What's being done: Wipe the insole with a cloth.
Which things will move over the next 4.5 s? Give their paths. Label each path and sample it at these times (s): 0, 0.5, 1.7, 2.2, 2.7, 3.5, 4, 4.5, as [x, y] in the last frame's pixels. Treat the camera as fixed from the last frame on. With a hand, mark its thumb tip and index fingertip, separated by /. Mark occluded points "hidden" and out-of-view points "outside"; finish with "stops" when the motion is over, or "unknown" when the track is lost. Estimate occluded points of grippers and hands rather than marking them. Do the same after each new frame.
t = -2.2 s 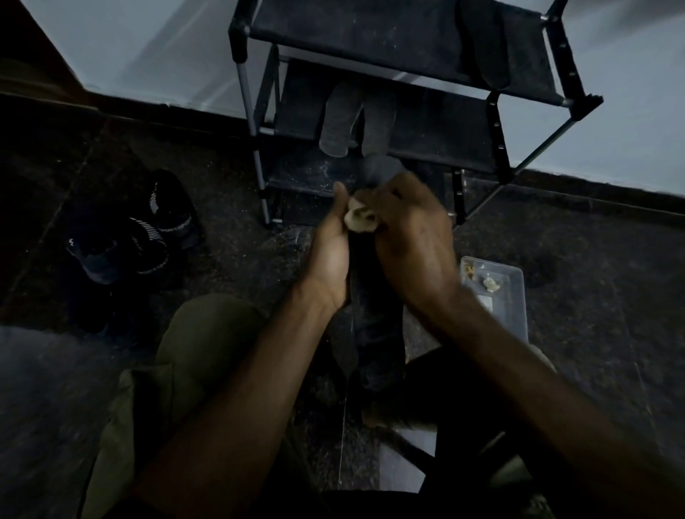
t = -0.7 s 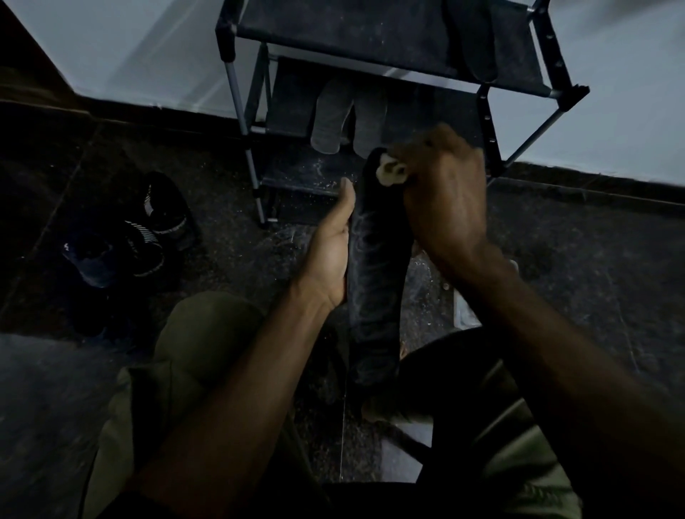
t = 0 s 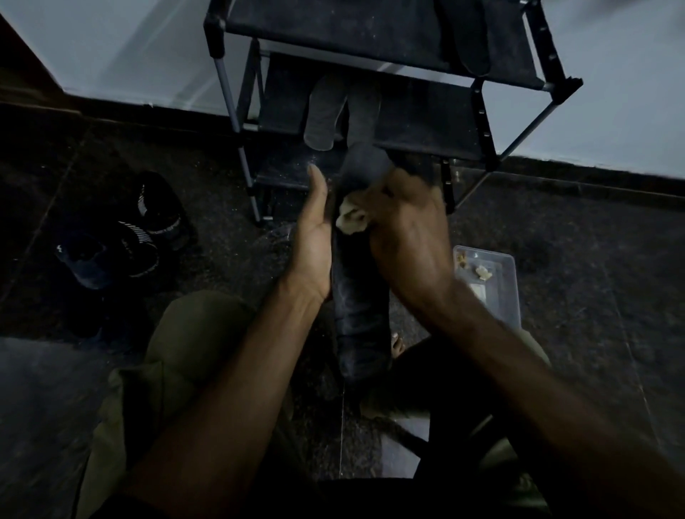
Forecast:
black insole: [359, 268] [362, 247] [355, 262] [358, 269] [355, 263] [348, 254] [347, 256] [350, 260]
crumpled beige cloth: [353, 215] [398, 186] [337, 234] [345, 241] [345, 225] [335, 215] [333, 221] [337, 233]
left hand: [329, 171]/[396, 180] [332, 175]/[385, 177] [322, 178]/[377, 191] [325, 178]/[375, 185] [331, 178]/[385, 190] [325, 180]/[373, 192] [324, 179]/[374, 191] [322, 180]/[366, 187]
right hand: [373, 208]/[356, 196] [397, 188]/[391, 169] [351, 233]/[335, 221] [361, 238]/[344, 224] [359, 219]/[348, 212] [352, 215]/[345, 213] [352, 225]/[342, 220] [353, 230]/[338, 221]

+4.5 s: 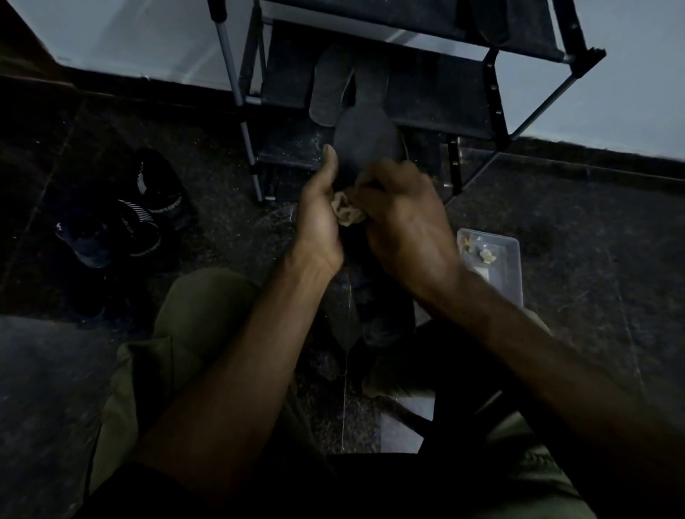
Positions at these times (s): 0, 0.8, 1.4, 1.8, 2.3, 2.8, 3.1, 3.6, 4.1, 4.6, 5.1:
black insole: [360, 238] [379, 192] [371, 155] [377, 198] [372, 161] [376, 163] [375, 214] [375, 218] [381, 209] [394, 195] [382, 221]
crumpled beige cloth: [348, 209] [421, 162] [358, 196] [374, 171] [355, 213] [354, 218] [366, 173] [368, 185] [376, 166] [420, 152] [389, 158]
left hand: [332, 153]/[379, 161] [350, 143]/[400, 146] [337, 145]/[393, 156] [347, 152]/[399, 153] [345, 150]/[389, 162] [345, 149]/[398, 168] [346, 143]/[404, 158] [352, 152]/[403, 166] [355, 155]/[403, 161] [376, 154]/[412, 152] [356, 154]/[405, 156]
right hand: [364, 206]/[349, 197] [405, 172]/[407, 154] [364, 193]/[359, 187] [387, 169]/[378, 161] [367, 207]/[350, 203] [369, 205]/[354, 202] [376, 164]/[359, 166] [379, 171]/[363, 172] [386, 154]/[374, 162] [401, 157]/[405, 143] [391, 154]/[381, 155]

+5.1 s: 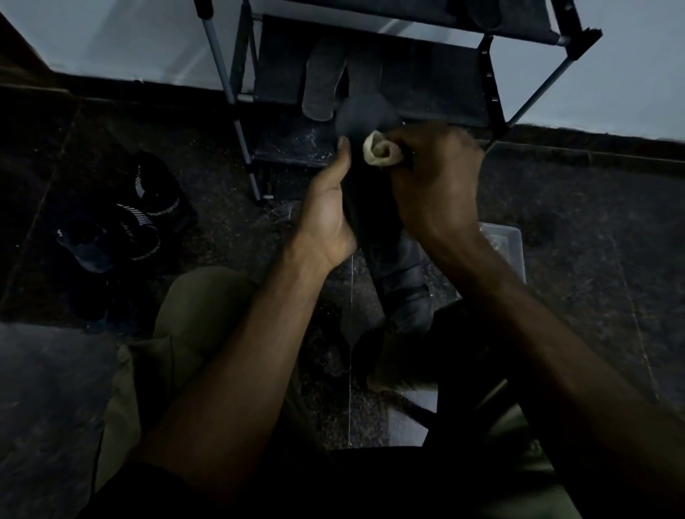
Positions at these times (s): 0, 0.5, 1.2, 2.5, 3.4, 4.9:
black insole: [377, 214] [381, 215] [377, 226] [380, 178] [375, 143] [370, 155]
crumpled beige cloth: [381, 150] [376, 132] [348, 143] [419, 150] [370, 172] [356, 191]
left hand: [347, 147]/[397, 147] [346, 147]/[396, 147] [354, 158]/[395, 158] [361, 150]/[396, 148] [349, 148]/[400, 149] [343, 147]/[395, 156]
right hand: [383, 145]/[374, 147] [394, 124]/[390, 133] [368, 131]/[363, 133] [408, 155]/[405, 152] [390, 166]/[378, 162] [369, 183]/[366, 193]

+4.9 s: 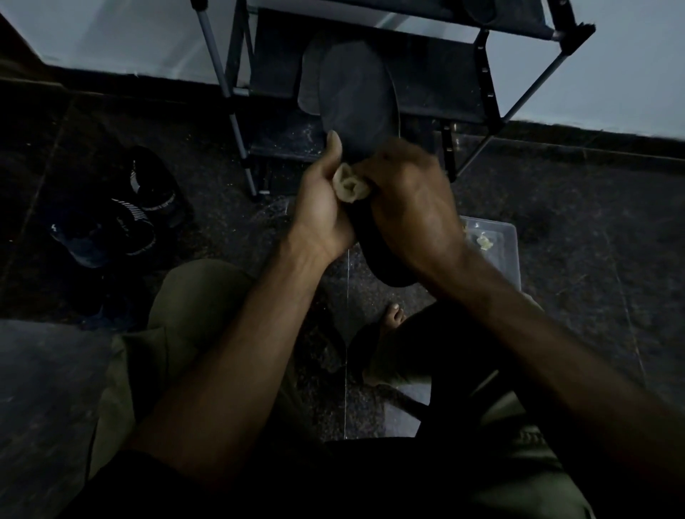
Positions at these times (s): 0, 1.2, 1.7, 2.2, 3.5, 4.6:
black insole: [364, 148] [370, 163] [377, 138] [370, 129] [366, 135] [373, 110]
crumpled beige cloth: [350, 183] [442, 141] [414, 154] [370, 167] [342, 191] [366, 137]
left hand: [337, 139]/[389, 148] [339, 137]/[384, 143] [349, 137]/[392, 144] [343, 136]/[396, 141] [331, 126]/[385, 131] [340, 134]/[389, 132]
right hand: [362, 175]/[360, 185] [418, 155]/[417, 141] [400, 164]/[400, 155] [371, 157]/[371, 167] [350, 181]/[345, 181] [381, 122]/[374, 129]

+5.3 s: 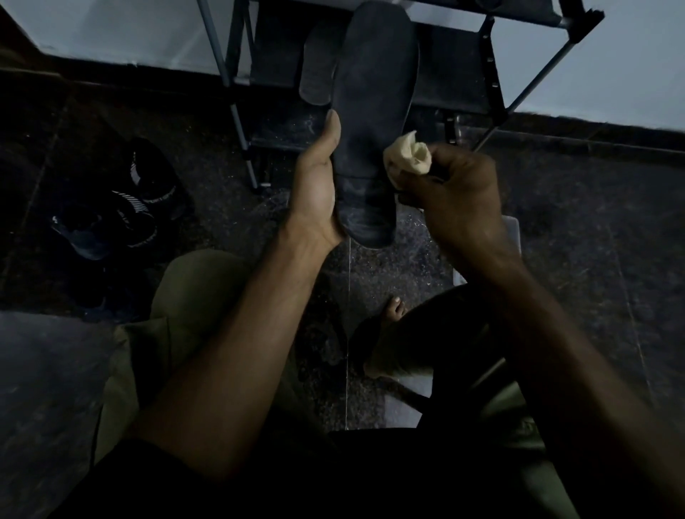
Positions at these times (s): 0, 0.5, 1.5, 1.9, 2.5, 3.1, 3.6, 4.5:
black insole: [371, 124] [358, 110] [360, 109] [365, 101] [363, 91] [366, 98] [367, 88] [358, 109]
crumpled beige cloth: [408, 157] [370, 161] [345, 177] [361, 160] [378, 119] [389, 88] [379, 100] [444, 146]
left hand: [339, 120]/[390, 123] [337, 124]/[391, 125] [335, 121]/[393, 128] [344, 126]/[399, 127] [349, 130]/[400, 122] [354, 128]/[399, 118] [350, 127]/[396, 118] [334, 113]/[386, 102]
right hand: [393, 168]/[391, 157] [386, 162]/[375, 144] [357, 176]/[348, 166] [369, 146]/[365, 146] [385, 99]/[378, 106] [410, 74]/[398, 80] [401, 88]/[391, 95] [421, 159]/[420, 141]

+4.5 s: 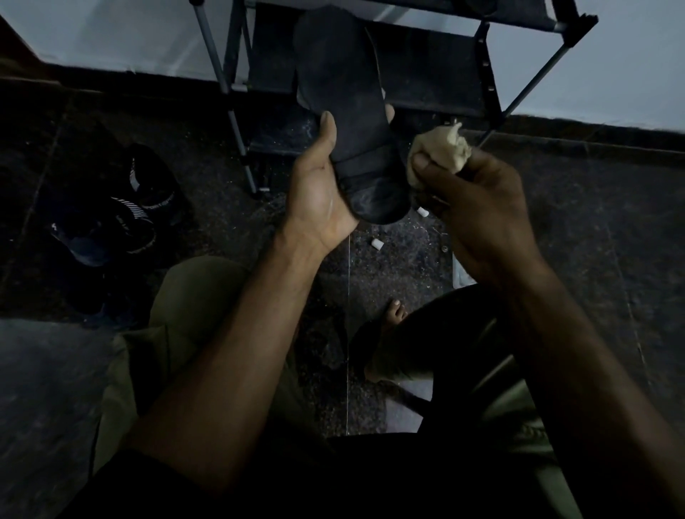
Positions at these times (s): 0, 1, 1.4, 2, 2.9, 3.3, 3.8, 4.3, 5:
black insole: [354, 116] [345, 131] [340, 127] [339, 123] [338, 132] [346, 132] [354, 132] [353, 130] [346, 115]
crumpled beige cloth: [440, 151] [357, 188] [345, 199] [371, 173] [390, 169] [396, 156] [397, 140] [392, 144] [377, 134]
left hand: [331, 119]/[382, 109] [325, 117]/[379, 107] [325, 120]/[377, 104] [322, 114]/[380, 97] [312, 115]/[382, 101] [325, 118]/[408, 97] [331, 120]/[399, 113] [331, 123]/[395, 114] [344, 131]/[397, 128]
right hand: [418, 164]/[417, 147] [366, 189]/[356, 178] [360, 196]/[347, 185] [387, 171]/[371, 159] [396, 169]/[392, 160] [406, 154]/[398, 146] [408, 141]/[401, 139] [404, 147]/[396, 136] [391, 125]/[384, 126]

